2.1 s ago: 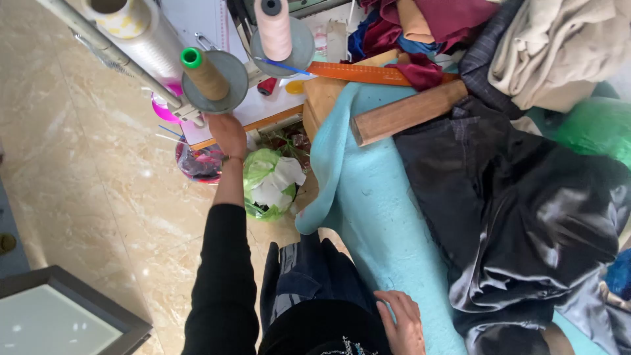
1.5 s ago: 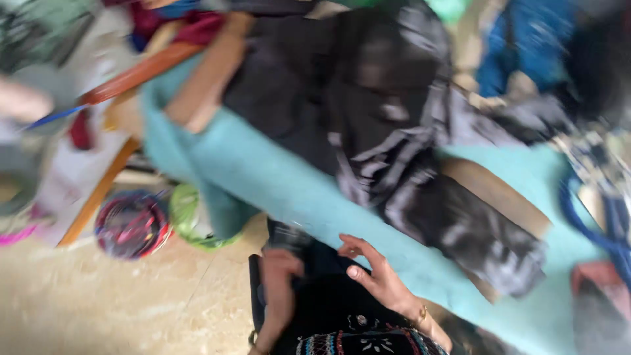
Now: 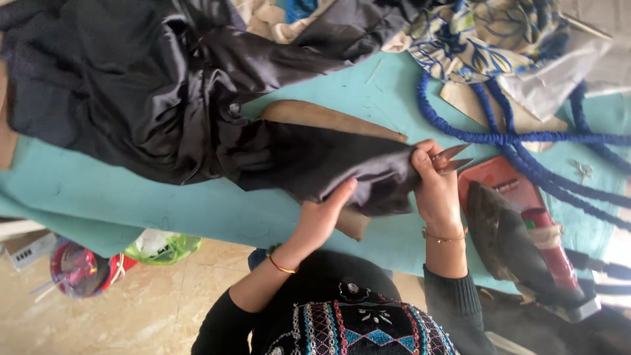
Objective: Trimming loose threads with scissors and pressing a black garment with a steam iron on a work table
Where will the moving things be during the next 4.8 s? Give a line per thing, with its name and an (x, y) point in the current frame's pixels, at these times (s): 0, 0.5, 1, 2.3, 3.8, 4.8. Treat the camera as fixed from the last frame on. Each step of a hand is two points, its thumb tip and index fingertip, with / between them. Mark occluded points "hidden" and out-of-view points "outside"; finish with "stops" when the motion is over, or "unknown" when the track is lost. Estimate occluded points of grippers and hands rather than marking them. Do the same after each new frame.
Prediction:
metal thread snips: (447, 160) (426, 162) (437, 165) (385, 181) (409, 180) (396, 181)
black satin garment: (182, 108) (195, 104) (196, 107) (205, 103) (204, 104) (209, 102)
left hand: (362, 182)/(351, 170) (380, 159)/(366, 147) (377, 163)/(362, 148) (375, 167)/(360, 148) (379, 168)/(365, 158) (385, 165)/(373, 165)
right hand: (420, 151)/(417, 155) (400, 151)/(396, 156) (432, 167)/(417, 154) (377, 193)/(375, 164) (394, 183)/(387, 170) (394, 188)/(396, 182)

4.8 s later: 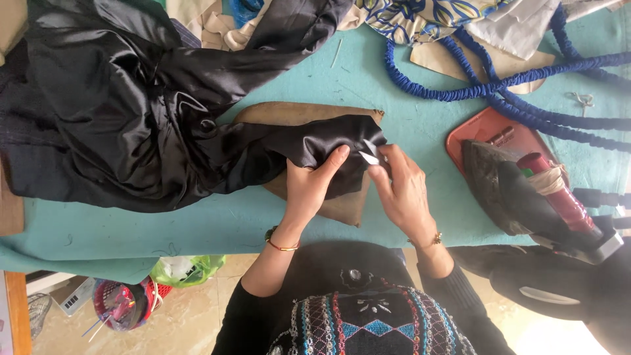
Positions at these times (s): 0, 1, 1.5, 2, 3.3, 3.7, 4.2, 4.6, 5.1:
metal thread snips: (376, 156) (373, 156) (399, 140) (393, 126) (374, 157) stops
right hand: (374, 164)/(377, 157) (362, 164)/(379, 161) (395, 145)/(390, 136) (367, 126)/(369, 141) (379, 168)/(368, 143) stops

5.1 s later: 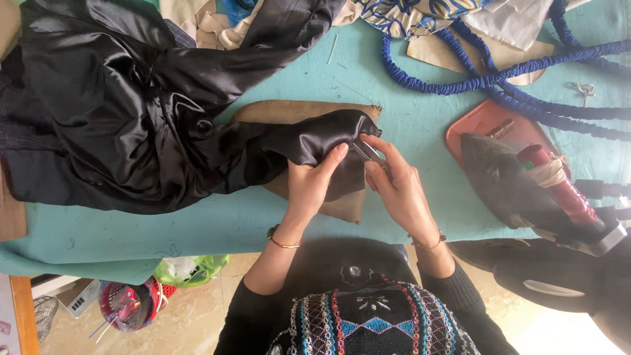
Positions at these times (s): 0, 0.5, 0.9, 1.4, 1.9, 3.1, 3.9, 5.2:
metal thread snips: (371, 153) (375, 151) (387, 158) (389, 143) (382, 159) (368, 141) (395, 118) (396, 115)
left hand: (352, 142)/(340, 138) (356, 142)/(344, 142) (361, 142)/(350, 140) (361, 148)/(350, 140) (355, 153)/(342, 145) (353, 139)/(344, 140) (362, 140)/(350, 127) (367, 141)/(351, 124)
right hand: (372, 163)/(363, 138) (374, 159)/(366, 141) (362, 154)/(372, 142) (371, 143)/(372, 149) (368, 169)/(388, 151) (368, 149)/(382, 133) (370, 128)/(373, 125) (372, 109)/(369, 119)

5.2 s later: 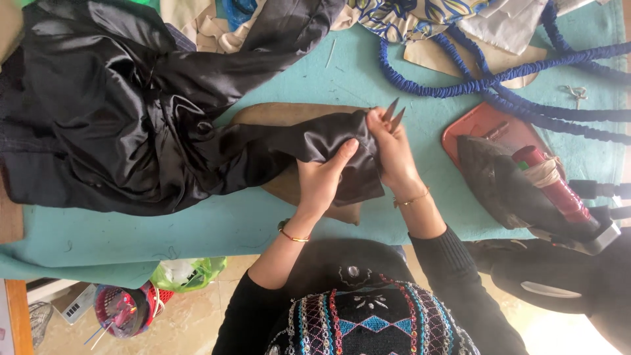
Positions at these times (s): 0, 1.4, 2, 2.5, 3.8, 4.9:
metal thread snips: (392, 117) (375, 151) (390, 148) (377, 149) (385, 145) (375, 147)
left hand: (364, 142)/(348, 127) (359, 139)/(348, 134) (363, 135)/(351, 133) (359, 142)/(352, 139) (357, 133)/(345, 133) (360, 138)/(348, 137)
right hand: (368, 112)/(366, 122) (375, 163)/(364, 134) (377, 153)/(370, 138) (359, 145)/(365, 145) (367, 146)/(374, 146) (369, 156)/(381, 146)

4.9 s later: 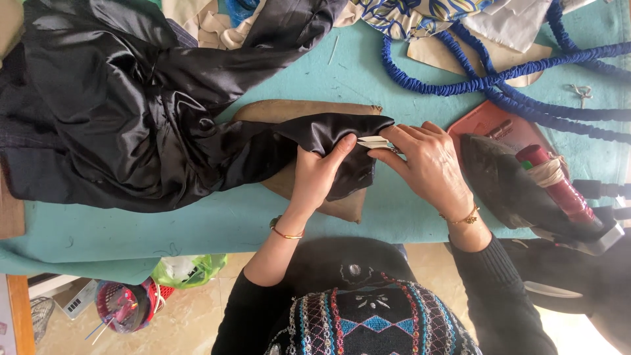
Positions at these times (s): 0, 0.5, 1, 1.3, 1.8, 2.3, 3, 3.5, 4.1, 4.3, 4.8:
metal thread snips: (378, 143) (389, 131) (399, 120) (401, 120) (397, 100) (341, 61) stops
black satin garment: (170, 122) (169, 121) (172, 122) (169, 126) (158, 126) (165, 124) (152, 105) (152, 119) (164, 115) stops
steam iron with red handle: (529, 190) (529, 190) (529, 190) (529, 190) (529, 190) (529, 190) (529, 190) (529, 190) (529, 190) (524, 183) (467, 194)
left hand: (363, 133)/(351, 132) (353, 141)/(341, 129) (357, 145)/(344, 128) (358, 150)/(340, 134) (307, 201)/(312, 192) (216, 169)/(242, 183) (186, 140)/(187, 134) (252, 213)/(261, 203) (345, 189)/(345, 149) (338, 184)/(346, 153) (338, 189)/(348, 140)
right hand: (371, 152)/(384, 141) (421, 118)/(407, 114) (371, 126)/(374, 133) (377, 122)/(376, 128) (376, 106)/(387, 99) (339, 79)/(346, 53) (368, 190)/(364, 190) (344, 190)/(338, 172) (433, 167)/(450, 140) (525, 176)/(556, 152) (463, 187)/(479, 169)

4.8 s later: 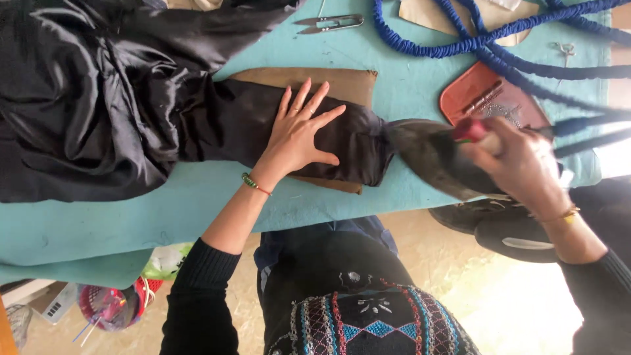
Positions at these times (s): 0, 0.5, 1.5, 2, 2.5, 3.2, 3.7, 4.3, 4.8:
steam iron with red handle: (463, 158) (400, 146) (382, 153) (379, 152) (357, 141) (343, 138) (468, 183) (506, 134) (506, 134)
left hand: (338, 161)/(345, 108) (314, 139)/(317, 102) (340, 107)/(335, 100) (336, 94)/(343, 90) (259, 96)/(242, 66) (216, 92)/(213, 69) (285, 131)/(285, 114) (338, 143)/(348, 107) (339, 149)/(347, 107)
right hand: (466, 148)/(480, 130) (377, 144)/(405, 128) (360, 151)/(390, 138) (357, 154)/(387, 139) (333, 147)/(359, 126) (316, 143)/(343, 117) (459, 175)/(481, 156) (465, 122)/(468, 92) (378, 131)/(386, 111)

